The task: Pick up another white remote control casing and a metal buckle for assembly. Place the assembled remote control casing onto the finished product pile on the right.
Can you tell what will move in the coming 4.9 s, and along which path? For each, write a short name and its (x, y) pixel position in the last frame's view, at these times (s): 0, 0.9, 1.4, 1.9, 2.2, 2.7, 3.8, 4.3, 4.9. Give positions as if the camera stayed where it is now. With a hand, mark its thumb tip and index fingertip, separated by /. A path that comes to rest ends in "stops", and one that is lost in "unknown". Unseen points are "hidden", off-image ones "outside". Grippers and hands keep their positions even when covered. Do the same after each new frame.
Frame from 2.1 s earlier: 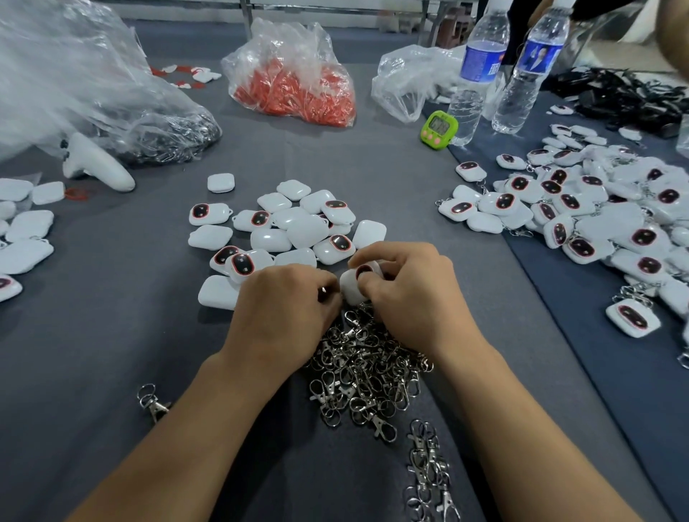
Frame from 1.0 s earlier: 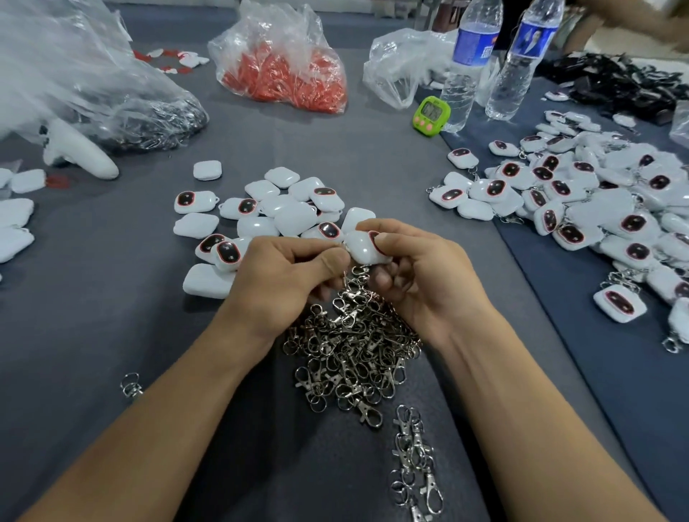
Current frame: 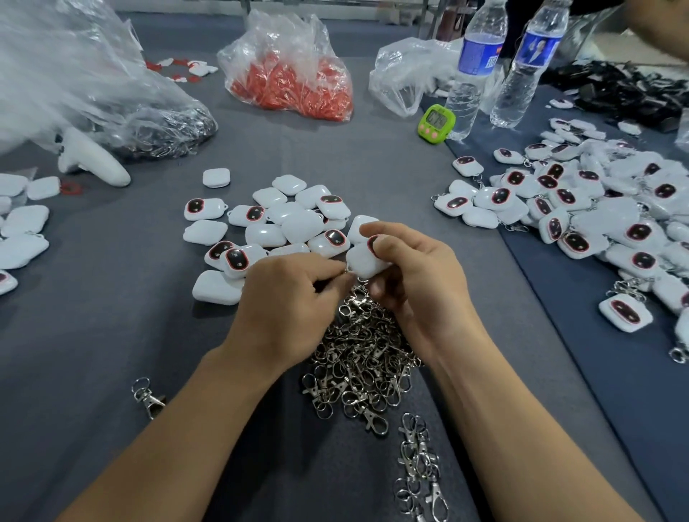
white remote casing: (367, 257) (358, 260) (374, 251) (377, 256) (376, 260) (562, 230) (575, 261) stops
white remote casing: (363, 227) (363, 227) (363, 227) (363, 227) (363, 227) (363, 227) (370, 255) (417, 217) (405, 254)
metal swivel buckle: (349, 281) (344, 286) (350, 264) (351, 267) (363, 283) hidden (602, 284) stops
metal swivel buckle: hidden hidden hidden hidden hidden hidden (356, 294) (353, 287) (359, 280)
left hand: (352, 272)/(341, 290) (341, 280)/(326, 299) (350, 266)/(353, 256) (344, 267)/(354, 250) (353, 280)/(355, 282) (315, 279)/(323, 239) (350, 292)/(354, 283) (349, 285)/(355, 280) (354, 266)/(361, 255)
right hand: (370, 248)/(357, 234) (367, 245)/(348, 237) (384, 243)/(366, 230) (382, 251)/(365, 240) (381, 250)/(368, 240) (493, 198)/(469, 186) (381, 247)/(375, 271) (424, 227)/(410, 226) (355, 268)/(353, 255)

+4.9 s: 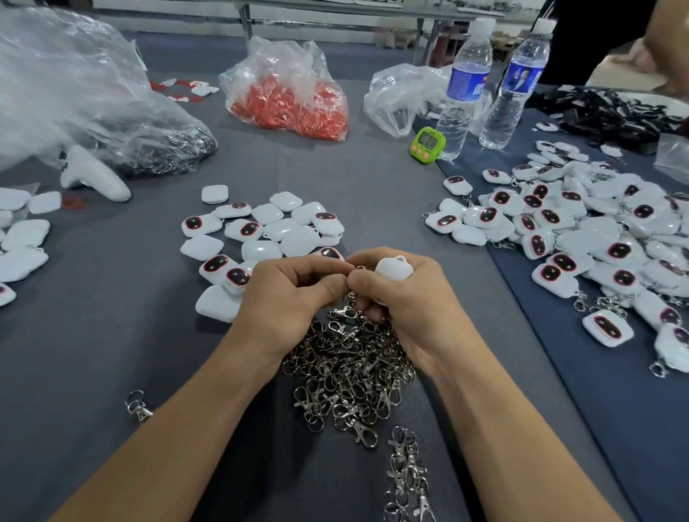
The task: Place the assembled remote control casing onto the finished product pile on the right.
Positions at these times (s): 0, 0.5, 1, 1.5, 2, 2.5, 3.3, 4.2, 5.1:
white remote casing: (394, 270) (407, 262) (380, 277) (392, 271) (395, 270) (387, 266) (354, 282) (354, 284) (369, 271)
metal swivel buckle: (351, 295) (355, 284) (340, 288) (349, 285) (354, 291) (305, 281) (331, 298) (332, 302) (348, 286)
left hand: (347, 281)/(353, 271) (345, 284)/(349, 277) (340, 280)/(347, 277) (343, 282)/(347, 268) (351, 288)/(359, 280) (326, 279)/(331, 280) (338, 302)/(340, 291) (337, 300)/(336, 304) (350, 276)/(351, 272)
right hand: (347, 283)/(345, 270) (356, 273)/(359, 261) (343, 281)/(338, 279) (350, 278)/(344, 278) (352, 288)/(352, 286) (365, 291)/(369, 250) (357, 276)/(344, 266) (359, 274)/(344, 264) (376, 271)/(361, 259)

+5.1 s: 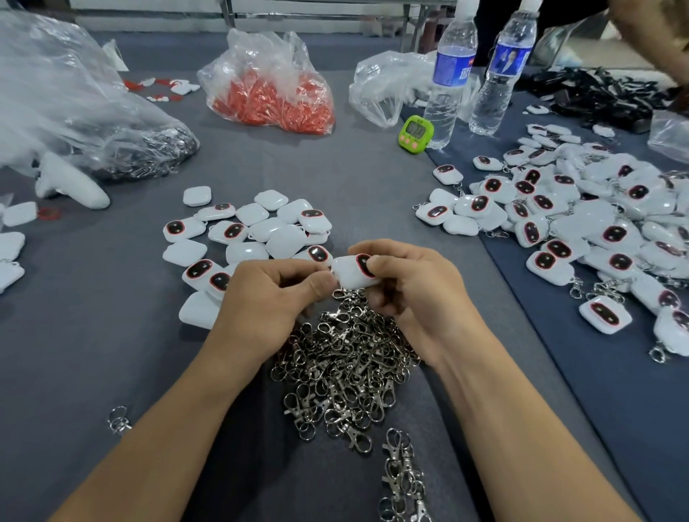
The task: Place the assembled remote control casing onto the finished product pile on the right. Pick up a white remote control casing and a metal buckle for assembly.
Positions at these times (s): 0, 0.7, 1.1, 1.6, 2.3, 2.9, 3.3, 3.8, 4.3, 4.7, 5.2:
white remote casing: (355, 270) (352, 265) (347, 276) (352, 264) (354, 261) (352, 257) (329, 273) (350, 251) (547, 194) (571, 209) (571, 209)
white remote casing: (313, 256) (313, 256) (313, 256) (313, 256) (313, 256) (313, 256) (313, 256) (313, 256) (313, 256) (317, 275) (354, 280)
metal swivel buckle: (335, 286) (340, 287) (329, 296) (334, 285) (342, 287) (345, 287) (320, 297) (323, 267) hidden hidden hidden
white remote casing: (273, 269) (273, 269) (273, 269) (273, 269) (273, 269) (273, 269) (273, 269) hidden hidden hidden (297, 287)
left hand: (337, 276)/(338, 271) (338, 276)/(346, 275) (340, 295)/(340, 296) (334, 281)/(336, 288) (338, 271)/(332, 293) (332, 269)/(331, 290) (317, 289)/(301, 316) (327, 265)/(319, 257) (300, 283)/(312, 260) (313, 295)/(326, 256) (307, 291)/(315, 267)
right hand: (364, 268)/(348, 258) (360, 262)/(342, 250) (357, 266)/(340, 259) (359, 258)/(346, 244) (362, 256)/(348, 241) (360, 252)/(345, 238) (334, 259)/(323, 252) (354, 272)/(348, 241) (432, 230)/(440, 204) (360, 282)/(344, 248) (347, 291)/(343, 262)

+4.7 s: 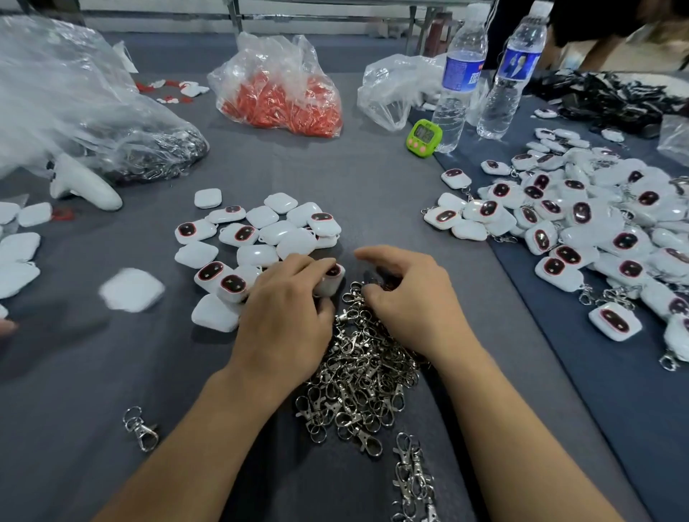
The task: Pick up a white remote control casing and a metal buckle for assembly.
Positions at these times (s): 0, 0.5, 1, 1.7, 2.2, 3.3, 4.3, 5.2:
white remote casing: (328, 279) (365, 285) (383, 284) (370, 290) (384, 267) (398, 273) (390, 281) (383, 282)
metal swivel buckle: hidden hidden (356, 295) (350, 301) (354, 278) (353, 281) (350, 287) (344, 289)
white remote casing: (195, 230) (195, 230) (195, 230) (233, 206) stops
white remote casing: (215, 312) (215, 312) (215, 312) (250, 331) (227, 333) stops
white remote casing: (238, 283) (248, 285) (273, 287) (273, 287) (273, 287) hidden hidden hidden
left hand: (323, 298)/(336, 260) (317, 294)/(325, 271) (217, 244)/(170, 219) (280, 257)/(266, 201) (364, 294)/(359, 241) (352, 274)/(356, 264) (343, 281)/(349, 266) (334, 279)/(339, 270)
right hand: (370, 286)/(353, 252) (356, 295)/(353, 266) (375, 286)/(360, 289) (363, 295)/(343, 291) (360, 283)/(358, 262) (356, 268)/(351, 273) (354, 281)/(353, 283) (349, 285)/(346, 284)

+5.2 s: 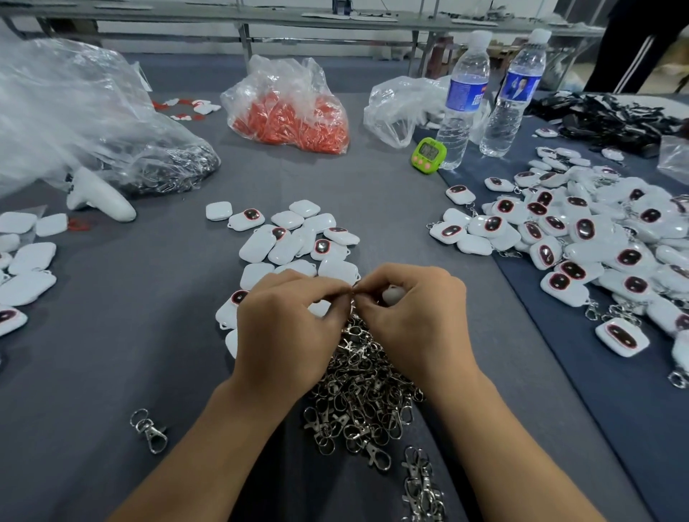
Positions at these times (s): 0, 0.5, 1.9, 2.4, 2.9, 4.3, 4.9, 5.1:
white remote casing: (393, 294) (403, 287) (402, 291) (402, 283) (411, 267) (375, 284) (368, 290) (367, 294)
left hand: (343, 291)/(348, 282) (346, 287)/(351, 282) (358, 304)/(365, 288) (328, 277)/(330, 264) (356, 327)/(357, 315) (346, 311)/(352, 301) (351, 314)/(356, 305) (353, 311)/(348, 314)
right hand: (357, 296)/(355, 295) (356, 289)/(350, 284) (366, 291)/(357, 291) (384, 299)/(383, 260) (410, 276)/(394, 237) (361, 282)/(371, 267) (353, 292)/(363, 280) (353, 293)/(363, 282)

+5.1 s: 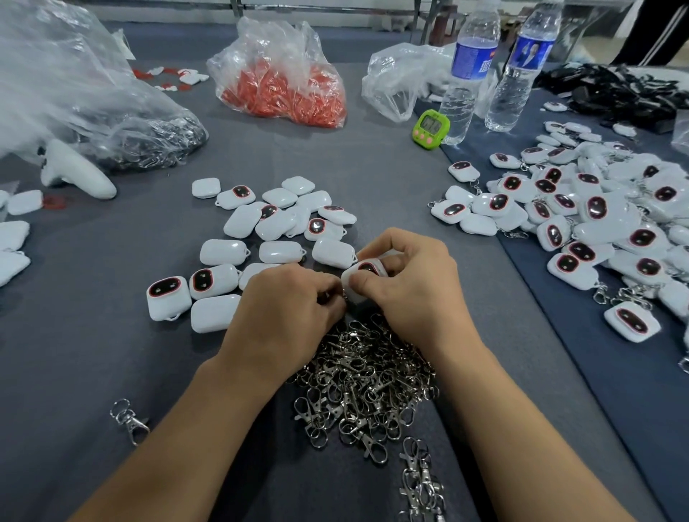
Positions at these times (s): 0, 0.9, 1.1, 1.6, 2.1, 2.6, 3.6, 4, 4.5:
white remote casing: (364, 277) (367, 287) (366, 287) (382, 266) (382, 275) (386, 268) (375, 265) (382, 260) (378, 265)
metal swivel buckle: (337, 292) (339, 284) (340, 288) (356, 273) (356, 284) (362, 293) (348, 278) (360, 291) (357, 283)
left hand: (348, 295)/(344, 298) (346, 300)/(337, 304) (349, 297)/(338, 306) (348, 267)/(355, 252) (364, 286)/(360, 274) (371, 279)/(372, 262) (342, 277)/(345, 281) (362, 269)/(369, 264) (361, 280)/(362, 274)
right hand: (349, 276)/(360, 264) (356, 281)/(365, 275) (353, 283)/(363, 274) (378, 259)/(385, 255) (372, 267)/(381, 257) (374, 258)/(382, 250) (368, 256)/(373, 250) (378, 246)/(382, 242) (373, 252)/(374, 249)

